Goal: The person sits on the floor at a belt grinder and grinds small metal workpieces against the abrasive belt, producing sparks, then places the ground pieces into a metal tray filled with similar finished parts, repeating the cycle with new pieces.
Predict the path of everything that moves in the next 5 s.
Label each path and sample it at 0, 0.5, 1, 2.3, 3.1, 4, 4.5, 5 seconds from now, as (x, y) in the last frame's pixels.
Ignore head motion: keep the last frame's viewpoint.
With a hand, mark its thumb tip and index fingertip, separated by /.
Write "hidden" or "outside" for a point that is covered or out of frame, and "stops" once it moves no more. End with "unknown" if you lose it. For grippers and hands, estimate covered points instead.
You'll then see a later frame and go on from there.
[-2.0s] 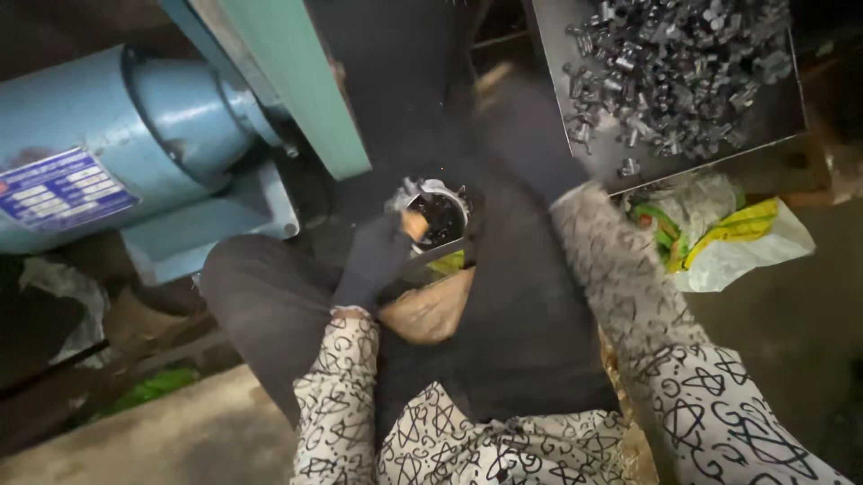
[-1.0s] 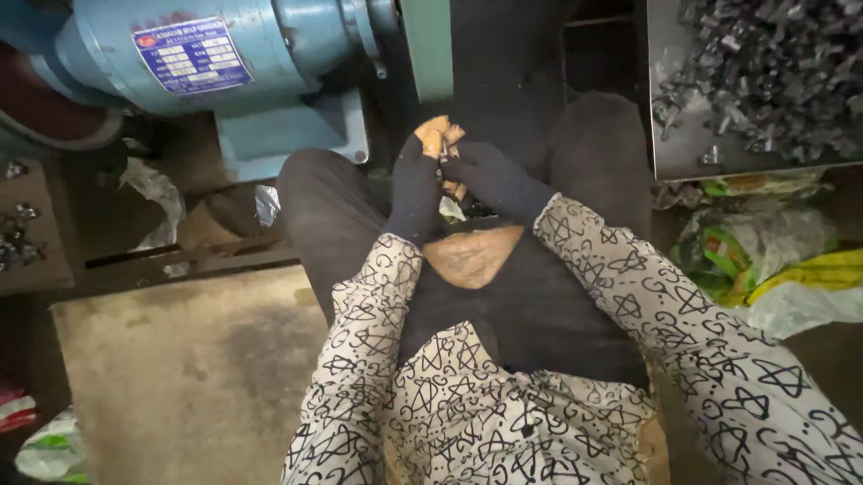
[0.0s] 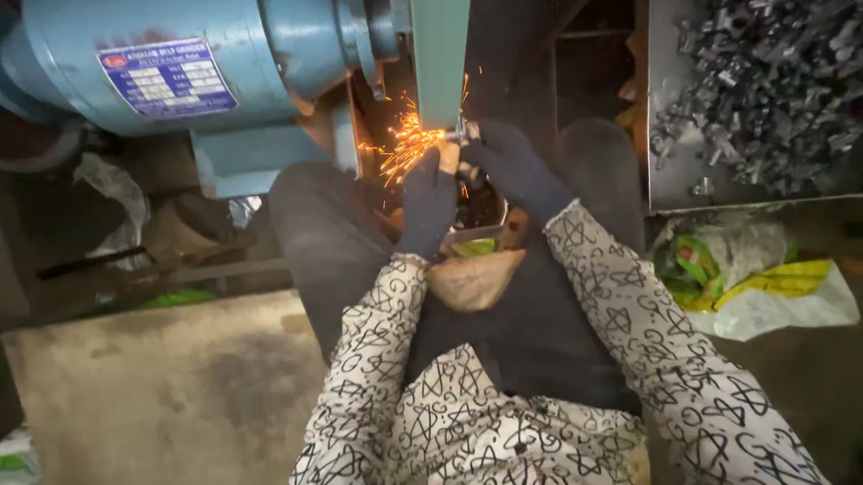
small metal workpiece: hidden hidden hidden hidden (457, 180) (448, 147) (454, 150) (443, 136)
left hand: (451, 152)/(447, 163) (436, 150)/(443, 141) (454, 147)/(452, 151) (486, 215)/(472, 201) (442, 173)/(449, 156) (440, 163)/(441, 152) (447, 166)/(452, 152) (433, 151)/(443, 148)
right hand: (465, 145)/(450, 137) (464, 153)/(458, 156) (479, 148)/(476, 146) (653, 94)/(674, 66) (462, 186)/(456, 194) (458, 164)/(446, 158) (465, 165)/(461, 155) (459, 143)/(461, 151)

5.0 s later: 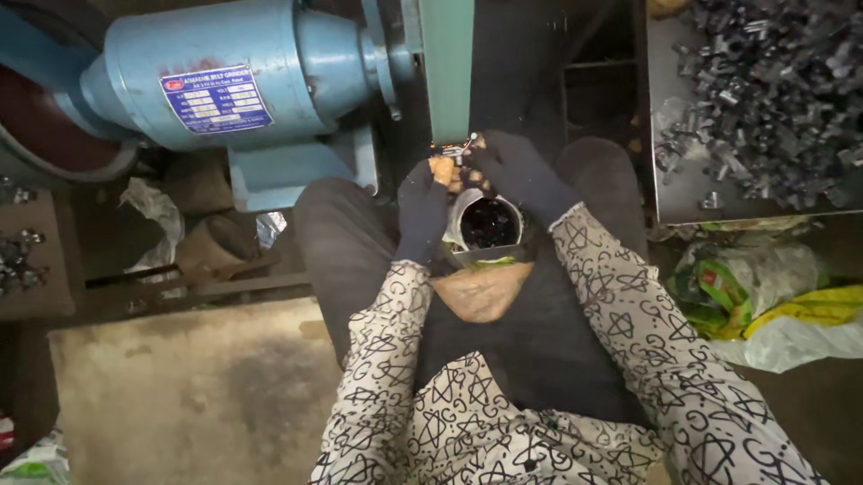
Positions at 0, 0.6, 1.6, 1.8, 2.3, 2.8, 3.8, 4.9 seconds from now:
small metal workpiece: (457, 150) (472, 153) (464, 169) (458, 155) (477, 158) (670, 133) hidden hidden
left hand: (448, 164)/(458, 161) (461, 162)/(464, 169) (449, 177)/(447, 160) (447, 161)/(451, 167) (458, 174)/(461, 169) (509, 227)/(497, 216) (499, 183)/(500, 179) (450, 176)/(450, 168)
right hand: (472, 156)/(475, 164) (484, 156)/(483, 162) (472, 178)/(464, 186) (466, 165)/(462, 169) (490, 174)/(484, 166) (666, 142)/(678, 127) (582, 124)/(586, 124) (462, 181)/(458, 187)

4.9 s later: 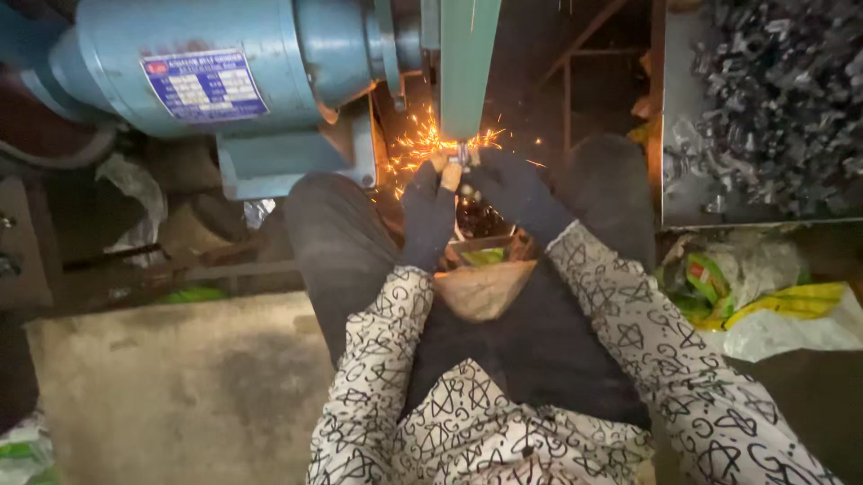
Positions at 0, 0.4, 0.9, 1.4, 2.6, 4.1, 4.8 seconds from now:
small metal workpiece: (461, 155) (472, 146) (467, 160) (477, 149) (480, 146) hidden hidden
left hand: (455, 168)/(455, 159) (471, 163)/(473, 168) (464, 166)/(473, 157) (467, 155)/(470, 151) (461, 169)/(466, 154) (456, 171)/(460, 154) (451, 176)/(448, 172)
right hand: (468, 174)/(462, 179) (482, 162)/(471, 159) (481, 175)/(475, 176) (489, 156)/(492, 157) (488, 154)/(482, 157) (465, 189)/(459, 192) (467, 174)/(467, 176)

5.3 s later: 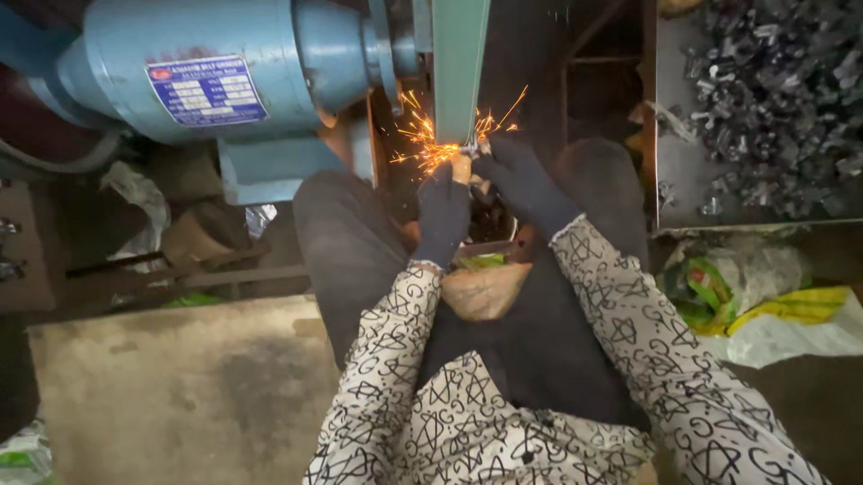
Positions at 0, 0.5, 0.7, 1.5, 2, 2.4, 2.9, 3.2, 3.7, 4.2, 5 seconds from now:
small metal workpiece: hidden hidden hidden hidden hidden hidden hidden (517, 197) (463, 194) (460, 155) (472, 157)
left hand: (461, 164)/(456, 159) (461, 171)/(471, 160) (447, 163)/(462, 159) (470, 182)/(462, 160) (452, 168)/(442, 154) (458, 163)/(466, 168) (490, 243)/(484, 236) (492, 196)/(495, 186) (458, 181)/(466, 168) (449, 163)/(449, 162) (464, 167)/(463, 156)
right hand: (476, 163)/(468, 166) (473, 180)/(468, 184) (472, 158)/(473, 163) (489, 174)/(486, 152) (473, 173)/(467, 174) (483, 167)/(472, 159) (661, 128)/(672, 106) (589, 114)/(593, 105) (466, 203)/(460, 212) (462, 170)/(462, 183) (477, 172)/(468, 158)

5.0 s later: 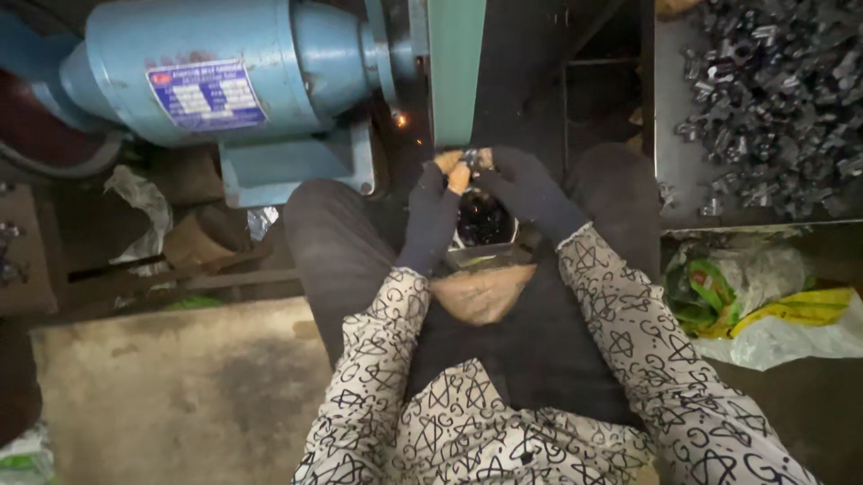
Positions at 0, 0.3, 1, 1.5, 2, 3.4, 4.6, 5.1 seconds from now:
left hand: (463, 169)/(462, 159) (454, 169)/(465, 161) (459, 167)/(466, 160) (452, 173)/(445, 155) (449, 170)/(449, 154) (448, 169)/(454, 157) (460, 175)/(465, 165) (453, 167)/(456, 165)
right hand: (476, 174)/(467, 160) (469, 178)/(465, 184) (485, 165)/(483, 152) (471, 168)/(469, 178) (478, 151)/(474, 150) (462, 176)/(455, 187) (476, 180)/(471, 174) (475, 164)/(472, 164)

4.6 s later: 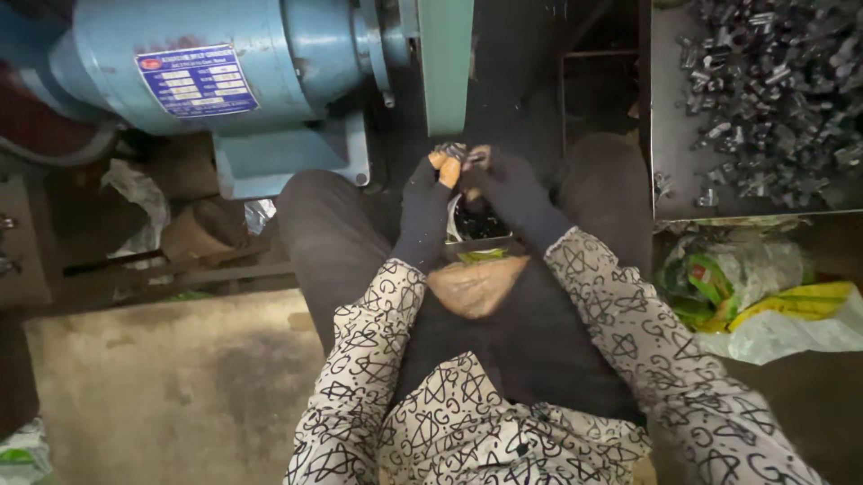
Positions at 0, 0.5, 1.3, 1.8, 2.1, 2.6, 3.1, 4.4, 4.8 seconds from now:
small metal workpiece: (454, 152) (458, 144) (456, 152) (478, 141) (665, 184) hidden hidden hidden hidden
small metal workpiece: hidden hidden hidden hidden hidden (454, 190) (453, 144) (462, 157) (464, 145)
left hand: (454, 166)/(459, 156) (447, 158)/(451, 157) (444, 157)/(445, 151) (455, 156)/(460, 159) (485, 249)/(494, 233) (457, 154)/(476, 159) (448, 159)/(455, 151) (451, 168)/(459, 155) (454, 155)/(461, 154)
right hand: (470, 171)/(465, 165) (469, 154)/(467, 155) (460, 153)/(454, 166) (479, 152)/(475, 150) (662, 186)/(659, 154) (503, 160)/(500, 142) (460, 161)/(450, 167) (466, 171)/(462, 172) (476, 149)/(476, 150)

